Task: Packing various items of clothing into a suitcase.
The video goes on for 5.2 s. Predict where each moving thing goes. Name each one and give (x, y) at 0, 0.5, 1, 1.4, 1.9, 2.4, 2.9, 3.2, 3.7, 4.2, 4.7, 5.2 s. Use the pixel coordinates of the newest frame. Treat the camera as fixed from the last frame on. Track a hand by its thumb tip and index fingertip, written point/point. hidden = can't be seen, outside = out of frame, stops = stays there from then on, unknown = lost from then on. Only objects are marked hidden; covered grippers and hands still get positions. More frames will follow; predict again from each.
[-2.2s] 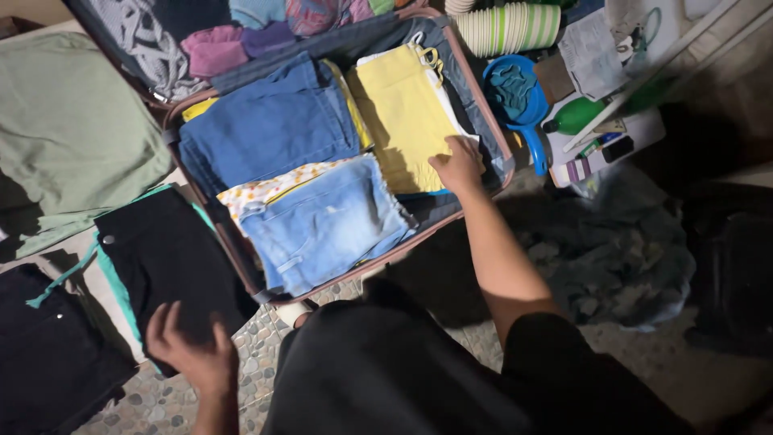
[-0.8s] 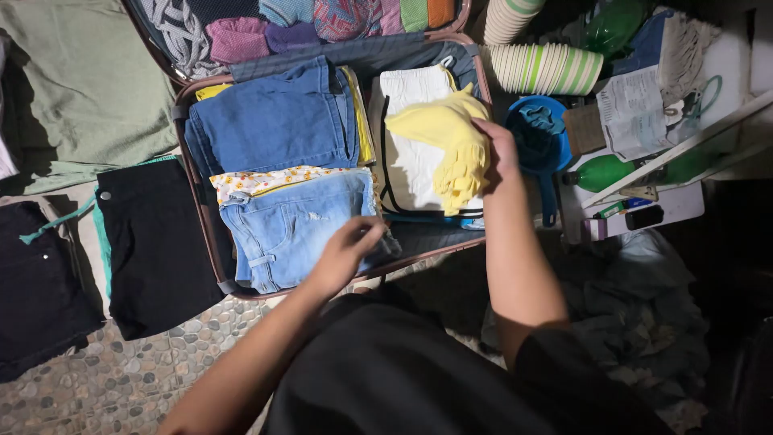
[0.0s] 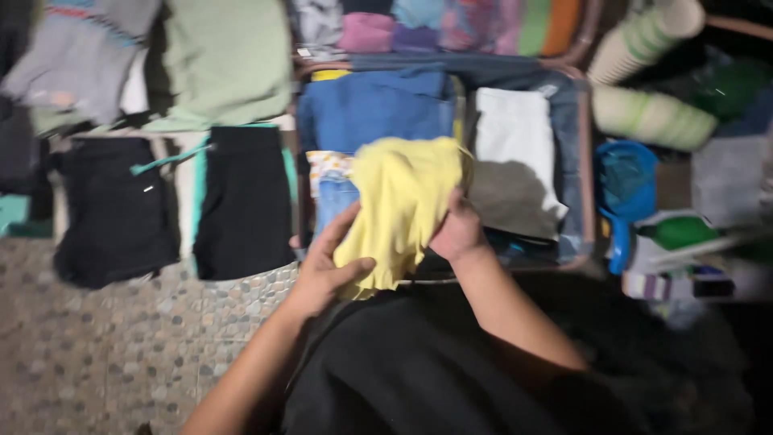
pale yellow shorts: (399, 208) (250, 164) (262, 204) (261, 195) (216, 142) stops
white shorts with black trim: (517, 160) (517, 160) (517, 160) (517, 160) (522, 151) (524, 158) (462, 251) (253, 286) (212, 260) (243, 190) (265, 194) (265, 194)
left hand: (371, 264)/(361, 206) (215, 227)/(192, 200) (232, 256)/(216, 238) (239, 258)/(220, 238) (284, 264)/(254, 254) (309, 265)/(286, 254) (416, 264)/(403, 206) (262, 300)/(268, 280) (178, 285)/(177, 277) (259, 245)/(241, 215) (268, 233)/(256, 202) (295, 275)/(282, 252)
right hand: (463, 192)/(415, 157) (258, 174)/(270, 159) (280, 234)/(312, 199) (296, 230)/(305, 196) (536, 121)/(570, 102) (544, 120)/(560, 110) (495, 303)/(482, 259) (295, 268)/(279, 246) (223, 207)/(229, 182) (251, 235)/(241, 205) (535, 149)/(553, 135) (543, 112)/(570, 97)

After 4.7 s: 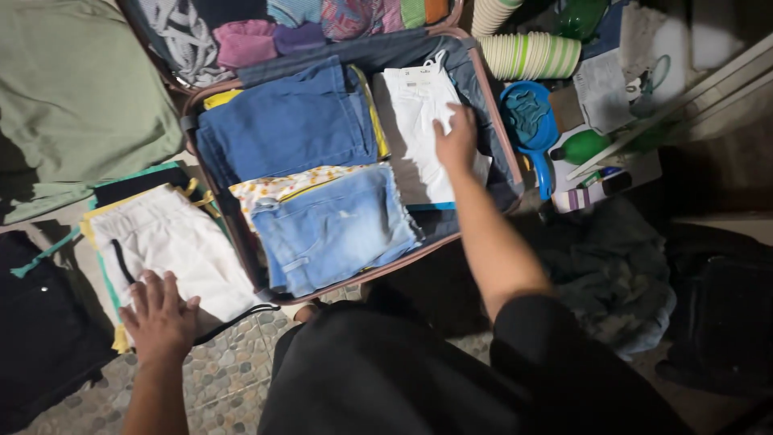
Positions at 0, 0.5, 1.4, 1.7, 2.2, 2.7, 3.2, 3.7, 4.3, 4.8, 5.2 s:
plain white shorts: (423, 135) (420, 134) (503, 195) (381, 328) (158, 322) (143, 253) (154, 248) stops
turquoise shorts: hidden hidden (430, 137) (430, 137) (430, 137) (430, 137) (430, 137) (414, 139) (440, 134) (484, 92) (112, 333)
left hand: (198, 299)/(170, 273) (244, 332)/(219, 316) (330, 282)/(302, 248) (356, 315)/(340, 254) (79, 406)/(78, 392) (173, 315)/(142, 292) (179, 299)/(154, 279) (240, 295)/(206, 279) (246, 296)/(213, 280) (262, 285)/(212, 256) (110, 360)/(120, 326)
right hand: (432, 123)/(444, 106) (430, 83)/(448, 61) (555, 186)/(572, 166) (448, 333)/(458, 299) (157, 256)/(142, 225) (191, 305)/(164, 277) (384, 151)/(392, 136) (427, 100)/(447, 81) (471, 112)/(485, 90) (542, 153)/(565, 80) (158, 324)/(124, 279)

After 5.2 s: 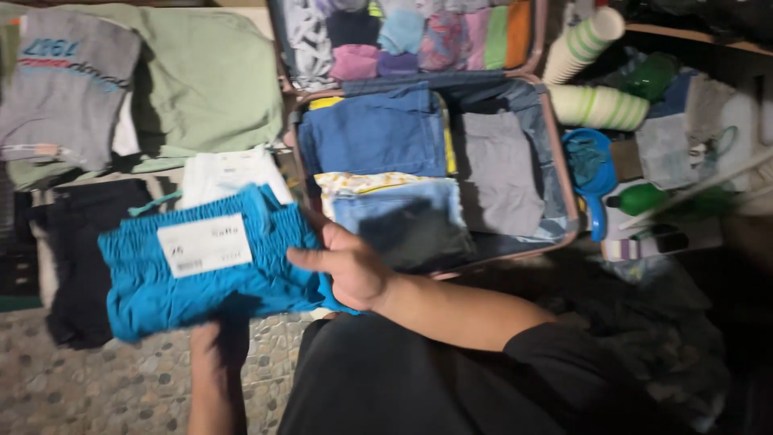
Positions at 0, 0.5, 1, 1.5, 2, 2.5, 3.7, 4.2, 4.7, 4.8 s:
turquoise shorts: (217, 266) (248, 233) (235, 224) stops
light gray shorts: (499, 172) (499, 172) (499, 172) (499, 172) (516, 174) (528, 121) (231, 238) (237, 221) stops
plain black shorts: hidden hidden hidden hidden hidden hidden (495, 158) (495, 158) (480, 161) (482, 164)
left hand: (210, 289)/(215, 266) (230, 294)/(167, 285) (281, 273)/(254, 241) (291, 273)/(263, 240) (292, 272)/(266, 240) (362, 216)/(331, 181) (273, 272)/(226, 240) (275, 266)/(237, 235) (286, 279)/(256, 259) (286, 280)/(260, 262)
right hand: (296, 244)/(275, 206) (259, 205)/(274, 173) (431, 169)/(436, 159) (506, 167)/(540, 144) (520, 158)/(522, 157) (541, 195)/(550, 159) (260, 212)/(272, 191) (479, 151)/(477, 138) (489, 131)/(517, 118) (487, 135)/(506, 128)

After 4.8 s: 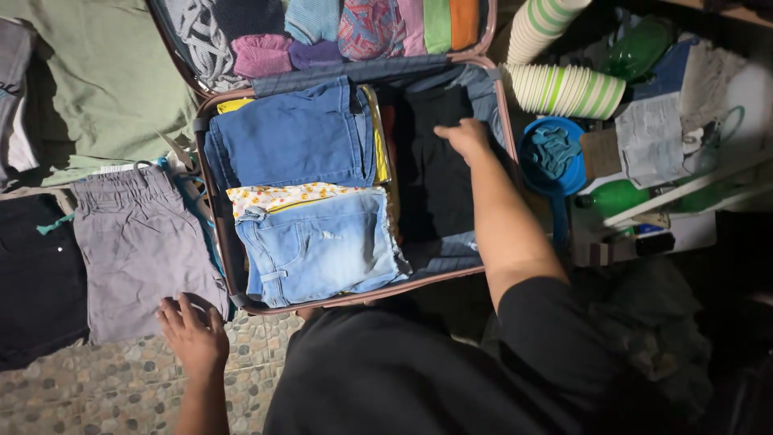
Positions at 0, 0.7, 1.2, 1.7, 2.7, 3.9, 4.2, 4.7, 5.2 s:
plain black shorts: (435, 163) (500, 169) (153, 280) (147, 255) stops
light blue denim shorts: (318, 245) (318, 245) (318, 245) (318, 245) (318, 245) (342, 337) (340, 329) (336, 247) (342, 242)
yellow black-striped top: (296, 203) (296, 203) (296, 203) (296, 203) hidden (305, 318) (312, 312) (275, 229) (275, 229)
left hand: (212, 309)/(180, 294) (222, 279)/(193, 260) (170, 345)/(158, 316) (125, 307)/(100, 296) (209, 292)/(183, 271) (290, 345)/(283, 344) (293, 340)/(280, 338) (282, 264)/(270, 256) (283, 270)/(256, 252)
right hand: (438, 131)/(462, 120) (542, 205)/(546, 142) (197, 305)/(173, 277) (163, 231)/(196, 203) (294, 261)/(281, 217) (365, 317)/(332, 310) (385, 295)/(348, 275) (365, 263)/(356, 219) (370, 254)/(389, 202)

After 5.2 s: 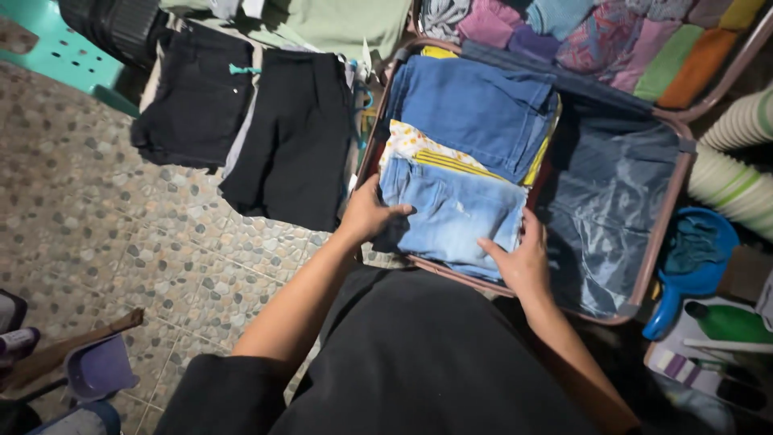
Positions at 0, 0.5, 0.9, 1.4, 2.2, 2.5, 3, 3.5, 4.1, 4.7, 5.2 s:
light blue denim shorts: (453, 217) (449, 226) (449, 212) (316, 154) (284, 44) (291, 144) stops
dark blue denim shorts: (473, 111) (473, 111) (473, 111) (473, 111) (473, 111) (473, 111) (473, 111) (473, 111) (450, 113) (455, 154) (478, 35)
left hand: (411, 208)/(393, 180) (427, 210)/(441, 192) (394, 150)/(400, 141) (267, 162)/(316, 156) (185, 2)/outside (261, 153)/(242, 123) (305, 200)/(305, 157) (304, 198)/(310, 165) (304, 196)/(312, 167) (305, 205)/(311, 172) (304, 205)/(307, 173)
right hand: (481, 241)/(526, 208) (485, 225)/(540, 170) (484, 219)/(469, 203) (342, 147)/(333, 122) (321, 38)/(333, 11) (311, 178)/(347, 155) (439, 117)/(456, 80) (461, 120)/(482, 91) (456, 144)/(465, 114) (429, 183)/(434, 161) (495, 38)/(516, 31)

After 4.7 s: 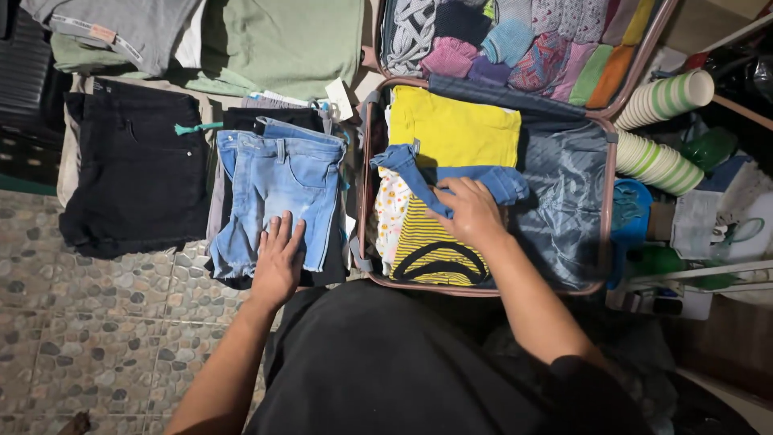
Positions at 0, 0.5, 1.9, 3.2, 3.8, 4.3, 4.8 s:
dark blue denim shorts: (449, 181) (457, 73) (272, 186) stops
yellow black-striped top: (437, 242) (437, 242) (437, 242) (363, 176) (292, 8) (286, 10) (308, 2)
left hand: (301, 255)/(301, 221) (300, 256)/(297, 223) (253, 237)/(219, 219) (342, 196)/(334, 162) outside (248, 38)/(235, 11) (363, 191)/(364, 163)
right hand: (432, 212)/(433, 192) (486, 82)/(499, 72) (459, 224)/(466, 193) (381, 172)/(375, 144) (518, 233)/(522, 225) (455, 217)/(474, 186) (444, 229)/(454, 203)

